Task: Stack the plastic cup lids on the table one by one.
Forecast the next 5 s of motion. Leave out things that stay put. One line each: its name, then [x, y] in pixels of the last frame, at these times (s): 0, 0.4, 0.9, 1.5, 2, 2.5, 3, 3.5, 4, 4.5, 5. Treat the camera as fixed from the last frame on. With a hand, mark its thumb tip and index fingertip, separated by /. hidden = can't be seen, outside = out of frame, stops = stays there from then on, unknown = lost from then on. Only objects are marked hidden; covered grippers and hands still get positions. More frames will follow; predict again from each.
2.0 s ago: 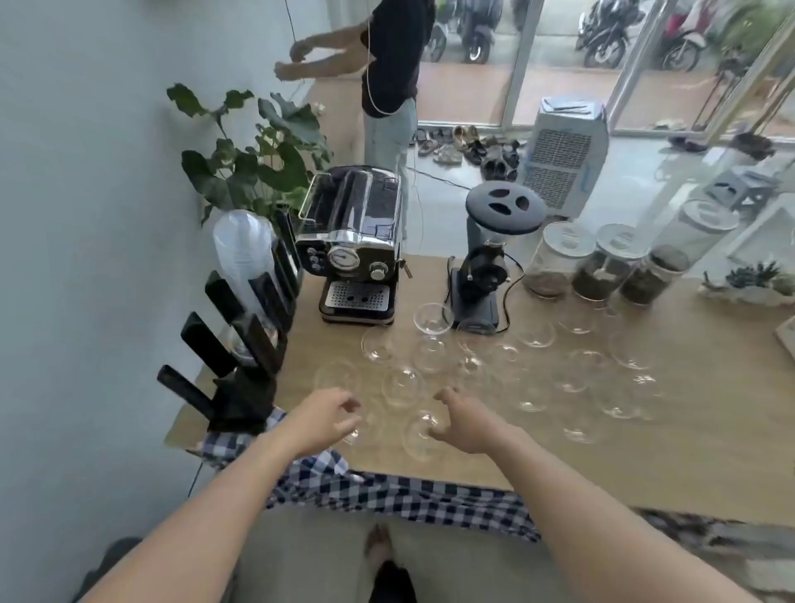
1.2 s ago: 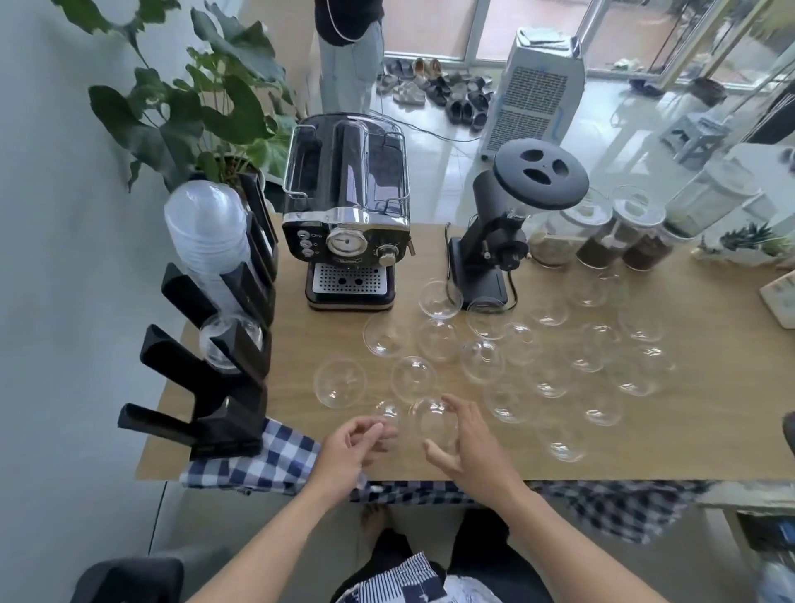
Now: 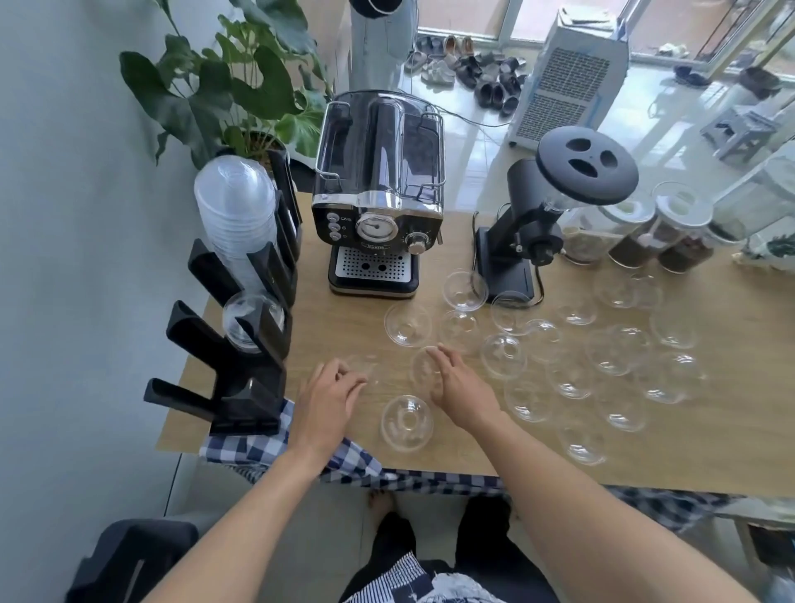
clear plastic dome lid: [358, 374] [397, 411] hidden hidden hidden hidden hidden hidden hidden hidden hidden
clear plastic dome lid: [431, 369] [439, 366] [426, 407] hidden hidden hidden hidden hidden hidden hidden hidden
clear plastic dome lid: [407, 323] [407, 323] [407, 323] [407, 323] [404, 336] [445, 369] [455, 389] hidden hidden hidden hidden
clear plastic dome lid: [529, 398] [529, 398] [529, 398] [529, 398] [529, 397] [521, 359] [468, 390] hidden hidden hidden hidden
stack of clear plastic lids: [406, 423] [406, 423] [424, 415] [455, 395] [455, 395] [455, 395] [459, 395] [472, 399] [495, 399] stops
left hand: [362, 387]/[365, 382] [371, 415]/[382, 409] [389, 409]/[397, 405] [410, 366]/[408, 347] [409, 345]/[408, 342] [420, 373]/[430, 374] [426, 386]/[431, 384] [463, 377]/[457, 380] [480, 372]/[474, 379] [519, 386]/[483, 370] [523, 356]/[493, 332]
right hand: [440, 389]/[430, 350] [436, 391]/[445, 347] [423, 427]/[436, 384] [464, 399]/[480, 372] [521, 407]/[524, 410] [536, 373]/[526, 379] [492, 408]/[479, 416] [502, 413]/[495, 424] [525, 412]/[521, 419] [528, 408]/[524, 418] [547, 435]/[572, 430]

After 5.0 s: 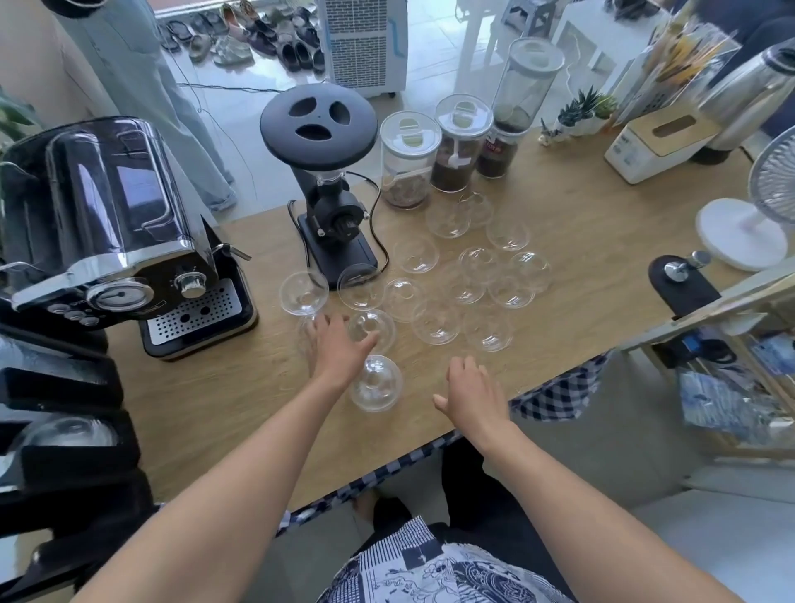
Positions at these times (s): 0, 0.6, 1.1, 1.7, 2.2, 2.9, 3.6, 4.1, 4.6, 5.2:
clear plastic dome lid: [462, 373] [457, 364] [403, 369] [377, 379] hidden hidden hidden hidden hidden hidden
clear plastic dome lid: [373, 331] [379, 328] [343, 338] [354, 380] [363, 377] hidden hidden hidden hidden hidden
clear plastic dome lid: [316, 336] [316, 336] [316, 336] [316, 336] [316, 336] [316, 336] [316, 336] [318, 343] [314, 343] [363, 375]
clear plastic dome lid: [436, 321] [436, 321] [436, 321] [436, 321] [436, 321] [436, 321] [436, 323] [436, 334] [405, 321] hidden
left hand: [380, 331]/[348, 320] [395, 335]/[364, 342] [358, 350]/[320, 329] [369, 400]/[336, 360] [378, 399]/[347, 353] [360, 406]/[348, 351] [342, 350]/[322, 336] [329, 358]/[319, 354] [325, 343]/[309, 354] [377, 388]/[345, 342]
right hand: [432, 392]/[451, 376] [454, 369]/[461, 373] [425, 370]/[422, 382] [406, 382]/[403, 387] [389, 374]/[395, 376] [388, 376]/[393, 372] [427, 351]/[429, 340] [432, 354]/[435, 354] [423, 338]/[412, 342] [394, 378]/[400, 392]

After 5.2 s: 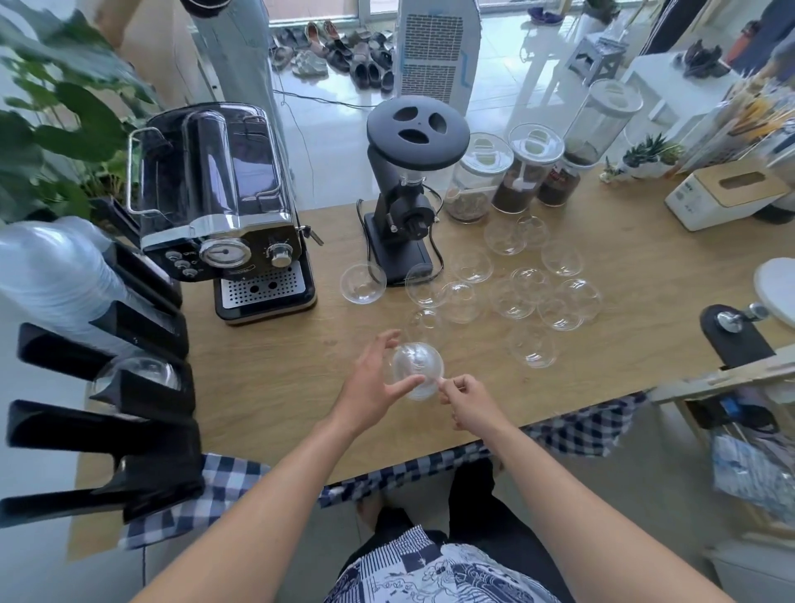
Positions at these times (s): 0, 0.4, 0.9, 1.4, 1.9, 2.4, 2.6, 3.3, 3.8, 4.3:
clear plastic dome lid: [426, 327] [426, 327] [426, 327] [429, 325] [420, 329] [421, 327] [442, 344] hidden hidden hidden
clear plastic dome lid: [533, 344] [533, 344] [533, 344] [534, 341] [535, 332] [469, 356] hidden hidden hidden hidden
stack of clear plastic lids: [416, 370] [422, 379] [456, 375] [460, 371] [460, 371] [460, 371] [459, 370] [465, 360] [437, 353] [436, 354]
left hand: [426, 379]/[400, 332] [437, 392]/[426, 349] [470, 395]/[450, 336] [434, 337]/[404, 313] [435, 345]/[410, 320] [440, 334]/[402, 313] [461, 359]/[426, 326] [487, 370]/[453, 331] [468, 354]/[416, 317] [360, 312]/[362, 296]
right hand: [440, 375]/[442, 390] [450, 376]/[451, 383] [483, 364]/[478, 364] [523, 370]/[530, 357] [525, 338]/[533, 344] [490, 357]/[485, 374] [486, 361]/[486, 378] [485, 350]/[480, 339] [456, 330]/[452, 325] [447, 302]/[437, 296]

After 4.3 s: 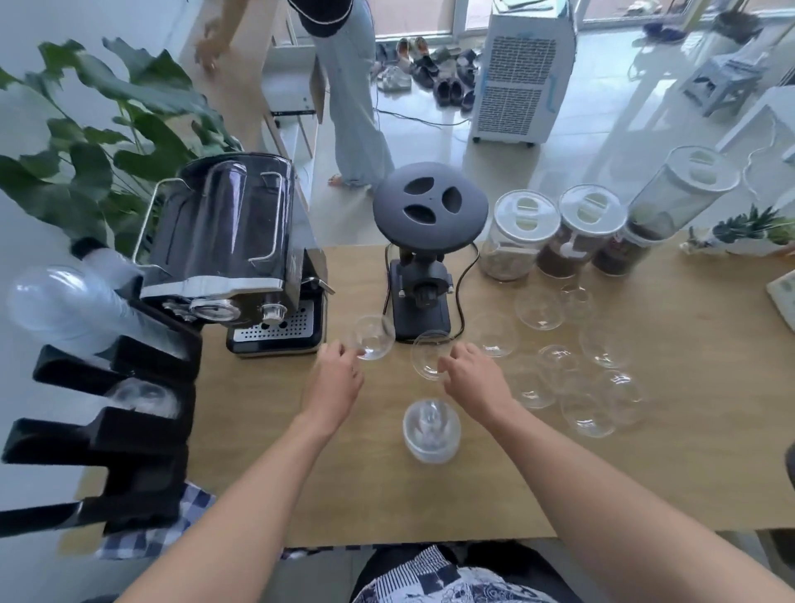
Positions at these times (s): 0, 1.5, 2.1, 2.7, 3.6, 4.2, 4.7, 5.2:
clear plastic dome lid: [370, 337] [361, 378] [361, 378] [364, 373] hidden hidden hidden hidden
clear plastic dome lid: [435, 356] [410, 408] hidden hidden hidden hidden hidden hidden
stack of clear plastic lids: [431, 430] [425, 433] [418, 434] [416, 434] [398, 428] [397, 433] [396, 442] [353, 451]
left hand: [356, 372]/[362, 354] [383, 401]/[396, 404] [394, 404]/[395, 411] [357, 394]/[359, 390] [368, 412]/[374, 410] [383, 410]/[369, 427] [386, 418]/[375, 428] [333, 429]/[347, 433]
right hand: [454, 375]/[445, 364] [454, 435]/[455, 444] [435, 420]/[443, 418] [401, 466]/[441, 396] [380, 464]/[411, 391] [402, 419]/[426, 406] [399, 420]/[411, 446] [347, 432]/[369, 450]

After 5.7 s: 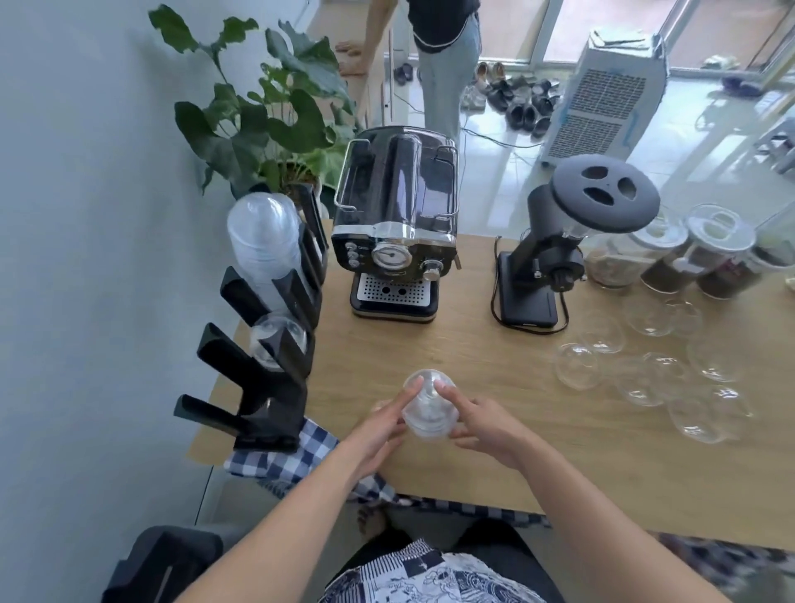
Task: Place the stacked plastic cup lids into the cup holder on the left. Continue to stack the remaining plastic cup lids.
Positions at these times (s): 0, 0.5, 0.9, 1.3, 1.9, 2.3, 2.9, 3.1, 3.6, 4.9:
stack of clear plastic lids: [430, 403] [407, 369] [292, 337] [246, 360] [253, 381] [267, 391] [272, 400] stops
left hand: [420, 376]/[428, 389] [385, 350]/[380, 361] [244, 323]/[259, 332] [188, 345]/[201, 349] [205, 359]/[215, 356] [236, 373]/[244, 381] [243, 385]/[238, 385] [229, 361]/[227, 359] [251, 349]/[240, 327] [598, 381]/[581, 351]
right hand: [434, 382]/[437, 414] [401, 354]/[412, 370] [273, 324]/[292, 345] [205, 348]/[241, 379] [210, 366]/[271, 387] [234, 375]/[282, 395] [255, 382]/[294, 404] [275, 376]/[308, 389] [413, 400]/[419, 404] [669, 450]/[669, 431]

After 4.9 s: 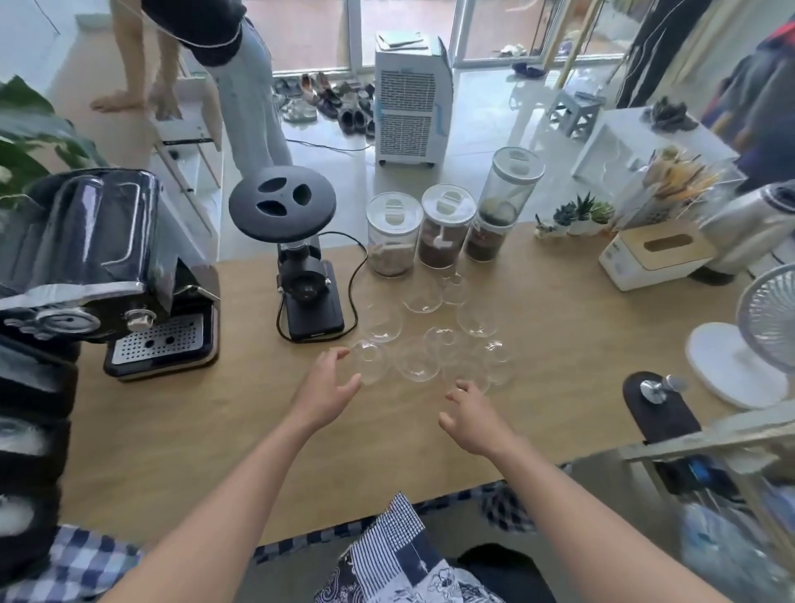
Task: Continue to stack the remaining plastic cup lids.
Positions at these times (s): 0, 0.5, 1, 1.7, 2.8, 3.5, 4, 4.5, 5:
clear plastic dome lid: [366, 362] [374, 370] [399, 404] [422, 414] hidden hidden hidden hidden hidden
clear plastic dome lid: [466, 379] [474, 386] [440, 400] [425, 409] hidden hidden hidden hidden hidden
clear plastic dome lid: [380, 322] [380, 322] [380, 322] [380, 322] [379, 322] [387, 345] [417, 400] hidden hidden
clear plastic dome lid: [417, 359] [417, 359] [417, 359] [417, 359] [418, 355] [431, 382] [428, 404] hidden hidden
left hand: [359, 375]/[348, 349] [381, 394]/[376, 373] [396, 412]/[400, 402] [404, 410]/[406, 397] [377, 338]/[373, 339] [361, 349]/[371, 353] [391, 397]/[396, 401] [397, 394]/[398, 398] [410, 385]/[412, 383]
right hand: [441, 415]/[449, 395] [457, 390]/[465, 380] [452, 373]/[457, 389] [428, 398]/[444, 396] [432, 370]/[432, 371] [451, 383]/[445, 388] [452, 405]/[453, 411] [445, 399]/[450, 412] [445, 392]/[450, 394]

